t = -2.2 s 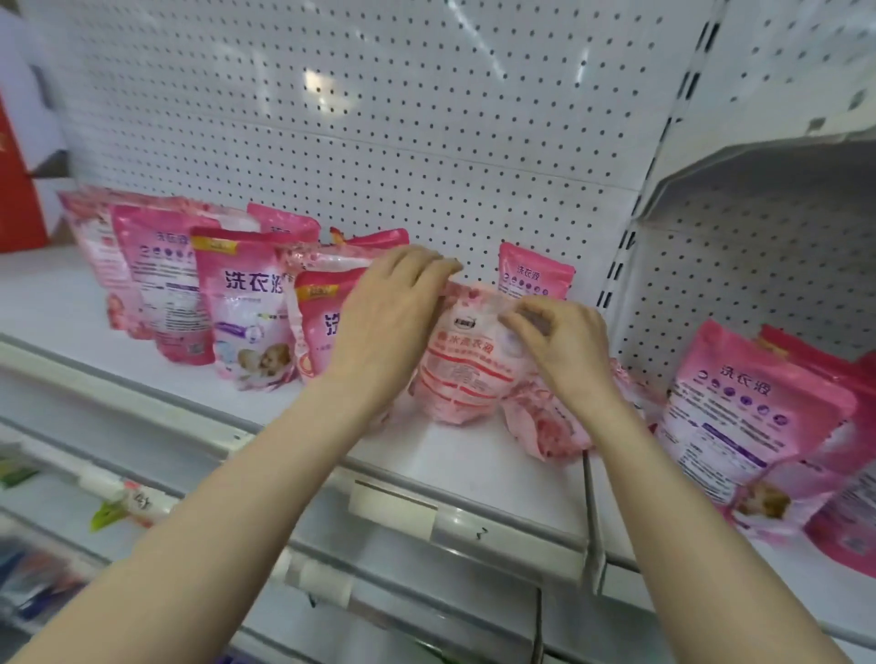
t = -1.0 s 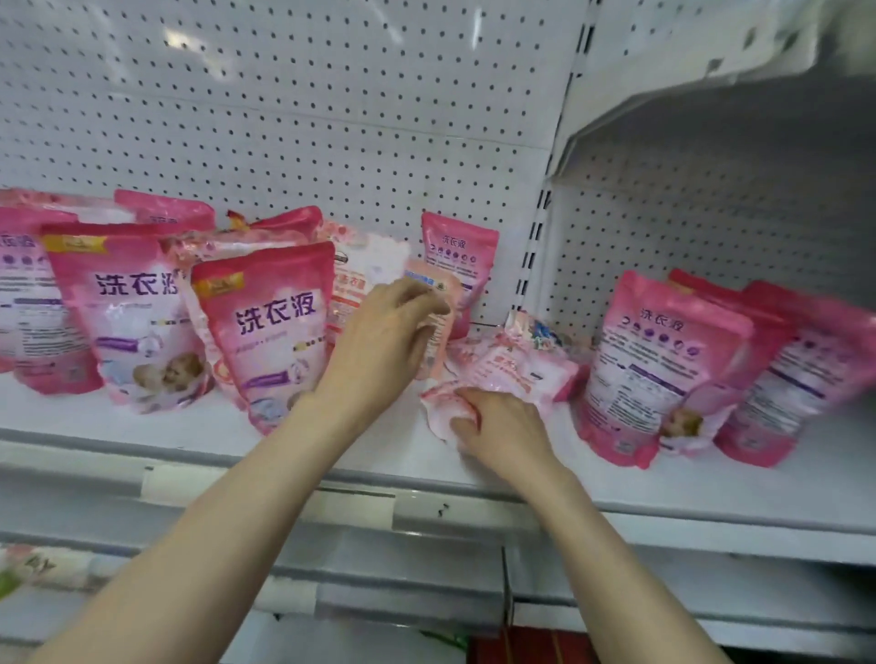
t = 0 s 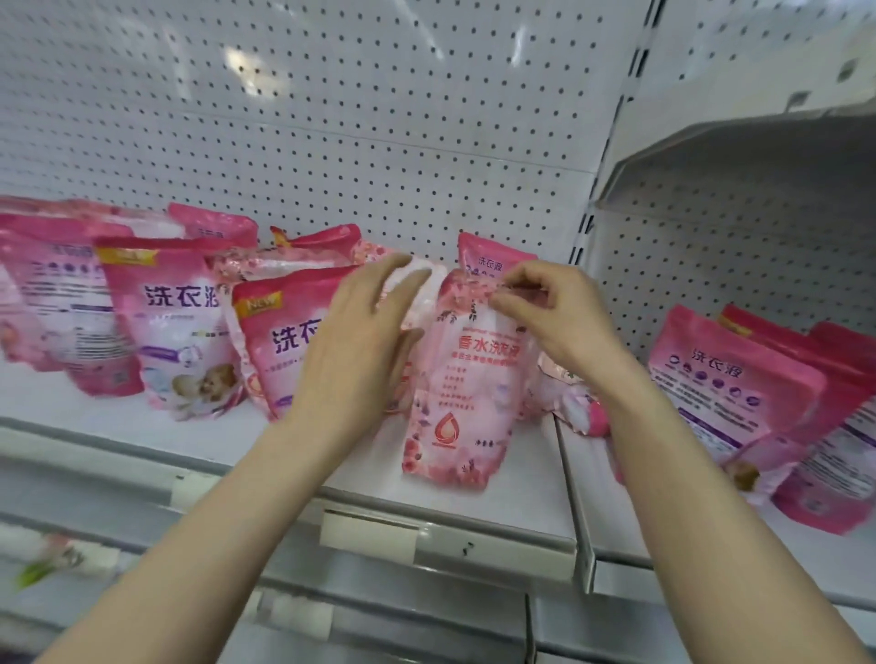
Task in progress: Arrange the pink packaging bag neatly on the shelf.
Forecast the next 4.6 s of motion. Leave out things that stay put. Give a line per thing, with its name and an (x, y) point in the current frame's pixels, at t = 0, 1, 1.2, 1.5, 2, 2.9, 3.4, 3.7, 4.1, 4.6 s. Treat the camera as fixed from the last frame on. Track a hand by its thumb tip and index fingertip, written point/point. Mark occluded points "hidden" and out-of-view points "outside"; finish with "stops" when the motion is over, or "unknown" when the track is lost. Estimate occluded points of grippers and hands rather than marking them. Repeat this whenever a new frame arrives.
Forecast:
pale pink floral detergent pouch: (465, 381) (408, 339) (422, 371) (422, 371) (422, 371) (404, 362) (385, 350) stops
pale pink floral detergent pouch: (558, 387) (502, 410) (498, 453) (497, 450) (510, 393) (468, 260) stops
bright pink detergent pouch: (589, 415) (589, 415) (589, 415) (589, 415) (589, 415) (577, 413) (573, 412) (547, 442) (543, 443) (547, 398)
bright pink detergent pouch: (719, 404) (719, 404) (719, 404) (719, 404) (719, 404) (719, 404) (719, 404) (719, 404) (692, 422) (671, 411)
small peach pouch: (588, 376) (588, 376) (588, 376) (588, 376) (588, 376) (565, 363) (564, 368) (564, 368) (564, 368) (574, 374)
left hand: (414, 326)/(414, 270) (427, 380)/(461, 352) (480, 439)/(483, 428) (482, 464)/(480, 453) (445, 327)/(467, 299) (407, 277)/(429, 270) (454, 318)/(489, 292) (525, 402)/(534, 379) (544, 390)/(538, 394) (554, 293)/(539, 297)
right hand: (488, 297)/(490, 298) (518, 421)/(489, 416) (491, 434)/(491, 451) (510, 392)/(515, 394) (518, 298)/(528, 306) (542, 374)/(562, 361) (513, 441)/(478, 411) (625, 408)/(606, 369) (702, 354)/(718, 335) (669, 339)/(688, 350)

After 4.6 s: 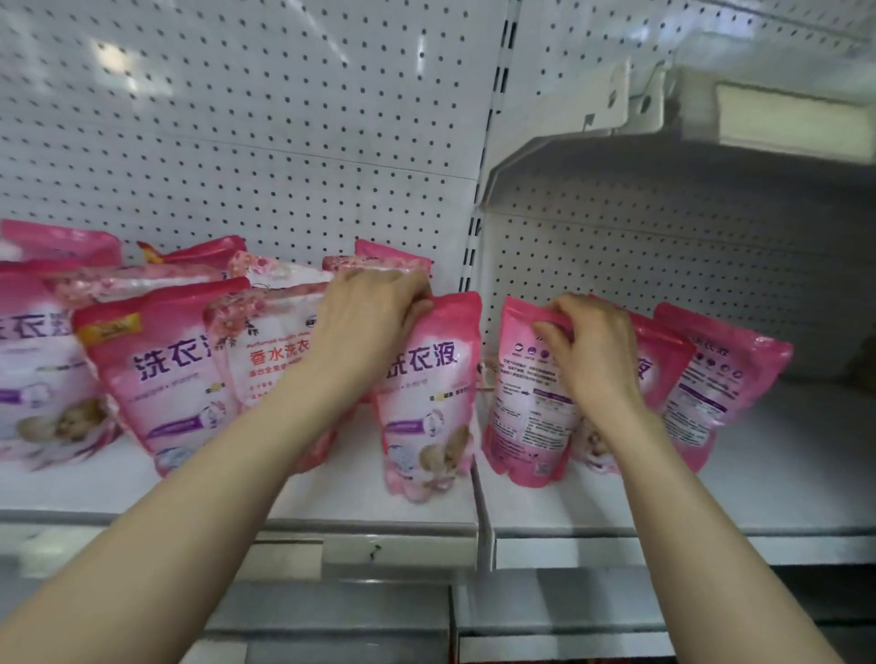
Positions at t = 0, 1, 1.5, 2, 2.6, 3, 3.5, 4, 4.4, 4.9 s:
bright pink detergent pouch: (427, 394) (372, 359) (375, 369) stops
bright pink detergent pouch: (534, 393) (445, 329) stops
bright pink detergent pouch: (646, 376) (646, 376) (646, 376) (646, 376) (646, 376) (646, 376) (651, 409) (653, 412) (660, 419) (657, 418)
bright pink detergent pouch: (714, 383) (714, 383) (714, 383) (714, 383) (714, 383) (714, 383) (714, 383) (700, 393) (665, 409) (668, 407)
small peach pouch: (468, 368) (489, 375) (486, 410) (481, 413) (468, 395) stops
left hand: (431, 295)/(420, 299) (342, 304)/(361, 264) (346, 320)/(368, 274) (329, 336)/(341, 266) (334, 349)/(343, 277) (364, 367)/(381, 304) (558, 450)/(561, 394) (595, 441)/(548, 372) (603, 442)/(574, 391) (596, 421)/(579, 404)
right hand: (539, 328)/(553, 336) (476, 394)/(481, 403) (468, 455)/(492, 414) (504, 413)/(499, 416) (497, 366)/(493, 362) (615, 356)/(645, 351) (632, 396)/(631, 397) (701, 418)/(712, 407) (707, 385)/(716, 373) (667, 422)/(651, 399)

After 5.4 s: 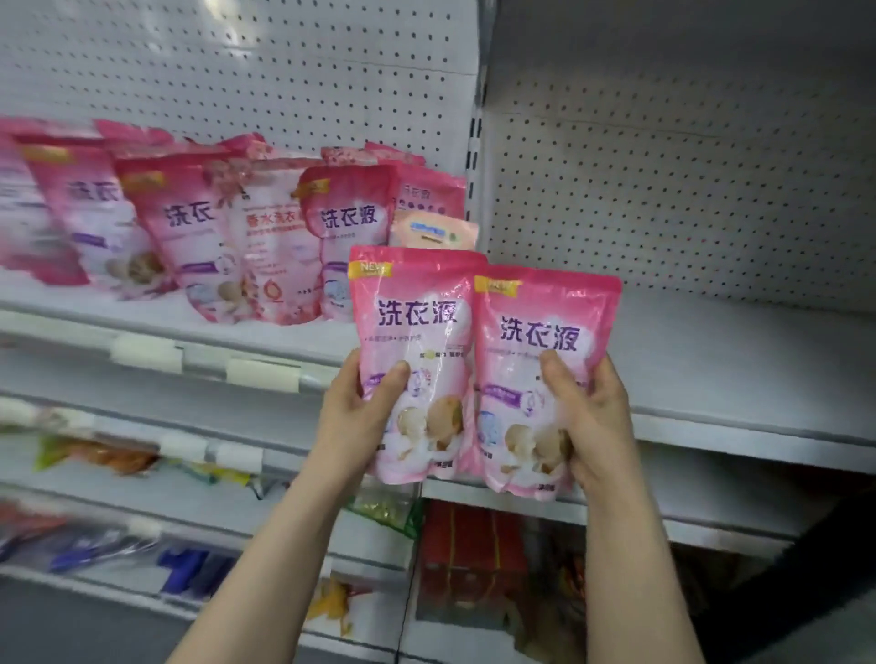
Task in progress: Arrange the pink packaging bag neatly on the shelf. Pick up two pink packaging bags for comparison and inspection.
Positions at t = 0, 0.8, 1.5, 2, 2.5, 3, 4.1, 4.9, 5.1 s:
bright pink detergent pouch: (416, 363) outside outside outside outside outside outside outside outside
bright pink detergent pouch: (537, 381) (170, 487) outside outside outside outside outside outside outside
left hand: (403, 367)/(404, 355) outside outside outside outside outside outside outside outside
right hand: (541, 358)/(553, 336) (161, 456)/(174, 443) outside outside outside outside outside outside outside

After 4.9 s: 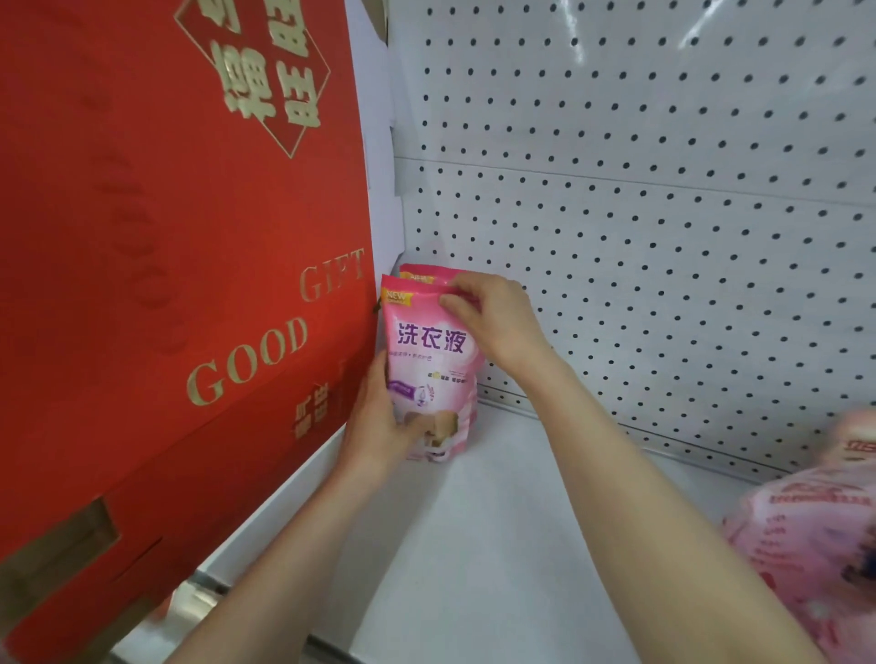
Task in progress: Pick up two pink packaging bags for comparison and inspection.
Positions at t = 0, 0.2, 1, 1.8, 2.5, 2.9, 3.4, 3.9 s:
left hand: (441, 422)/(397, 346) (440, 417)/(392, 343) (547, 605)/(566, 557) unknown
right hand: (445, 296)/(442, 303) (443, 299)/(439, 299) (694, 603)/(682, 553) unknown

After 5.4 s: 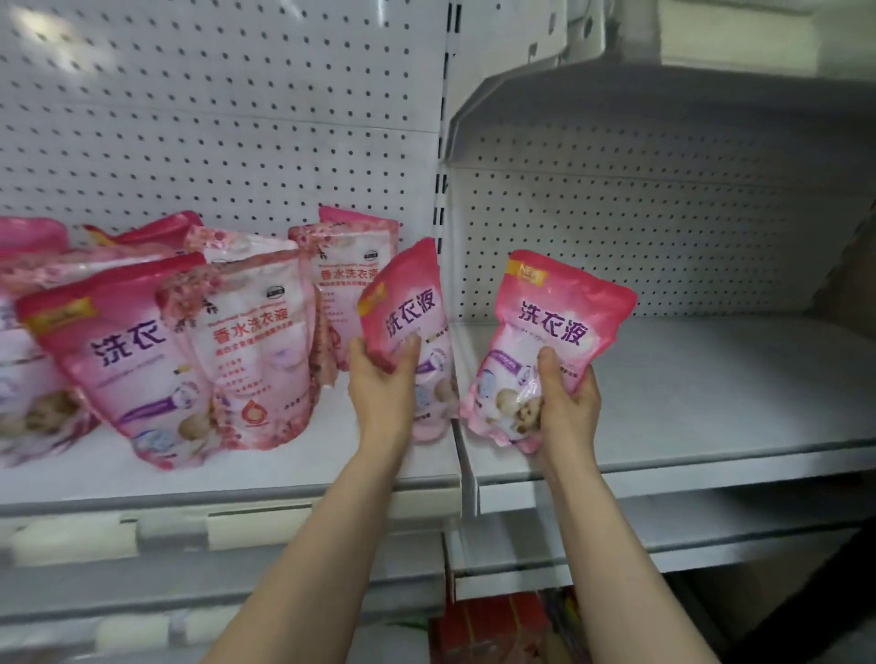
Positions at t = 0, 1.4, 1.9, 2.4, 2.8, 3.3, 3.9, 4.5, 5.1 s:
bright pink detergent pouch: (545, 349) outside outside outside outside outside outside stops
bright pink detergent pouch: (413, 342) outside outside outside outside outside outside outside outside
left hand: (419, 337)/(391, 328) outside outside outside outside outside outside outside outside
right hand: (541, 356)/(545, 345) outside outside outside outside outside outside outside outside

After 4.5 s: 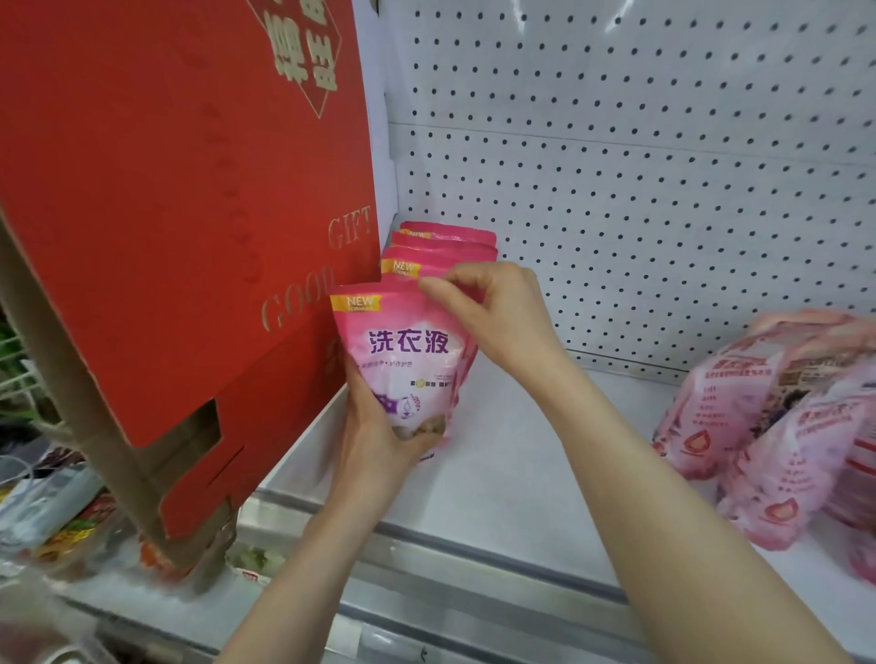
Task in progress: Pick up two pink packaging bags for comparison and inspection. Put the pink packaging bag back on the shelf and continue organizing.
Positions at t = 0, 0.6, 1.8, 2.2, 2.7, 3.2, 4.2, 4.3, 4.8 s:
pale pink floral detergent pouch: (719, 407) (719, 407) (719, 407) (683, 392) (592, 384) (580, 397) (672, 355) (669, 349) (726, 352)
pale pink floral detergent pouch: (801, 459) (801, 459) (801, 459) (769, 430) (663, 358) (624, 319) (615, 267) stops
left hand: (448, 436)/(369, 345) (442, 446)/(360, 343) (710, 406)/(679, 348) (685, 350)/(689, 358) (568, 344)/(558, 359) (572, 441)/(566, 395) (644, 398)/(629, 370) (642, 394)/(627, 367) (742, 391)/(702, 318)
right hand: (420, 276)/(437, 308) (448, 273)/(457, 282) outside (808, 340)/(814, 335) (699, 278)/(695, 278) (683, 280)/(670, 272) (706, 284)/(719, 301) (710, 282)/(713, 298) outside

